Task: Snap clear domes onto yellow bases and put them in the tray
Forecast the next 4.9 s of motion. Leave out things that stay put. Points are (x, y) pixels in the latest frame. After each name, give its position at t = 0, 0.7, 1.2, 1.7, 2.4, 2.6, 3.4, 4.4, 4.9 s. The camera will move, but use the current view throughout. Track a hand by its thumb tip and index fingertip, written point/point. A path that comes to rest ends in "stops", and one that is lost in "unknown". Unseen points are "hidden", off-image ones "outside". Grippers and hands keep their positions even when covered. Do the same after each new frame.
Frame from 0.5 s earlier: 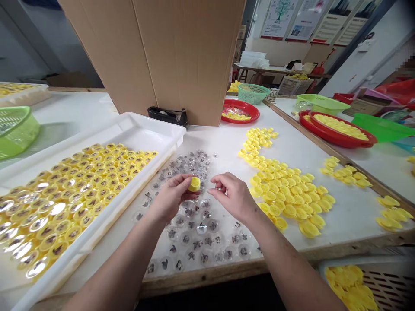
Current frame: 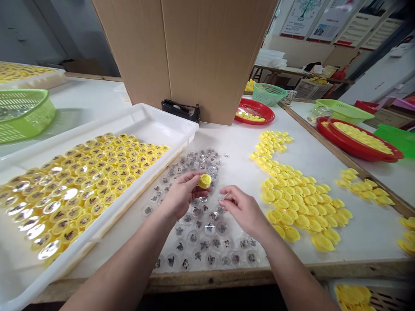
yellow plastic base: (205, 181) (226, 208) (229, 205) (229, 206) (230, 207) (228, 208) (231, 206) (154, 139) (147, 145)
clear printed dome: (221, 206) (228, 206) (230, 204) (229, 205) (231, 206) (228, 208) (231, 204) (154, 138) (147, 144)
left hand: (204, 175)/(206, 175) (231, 201)/(228, 202) (234, 204)/(229, 201) (235, 206)/(230, 200) (235, 208)/(234, 202) (238, 213)/(234, 203) (229, 208)/(228, 206) (158, 133)/(157, 133) (152, 137)/(149, 139)
right hand: (222, 200)/(218, 195) (233, 204)/(226, 202) (233, 211)/(229, 201) (234, 212)/(230, 203) (236, 211)/(231, 205) (238, 211)/(229, 206) (234, 213)/(235, 207) unknown

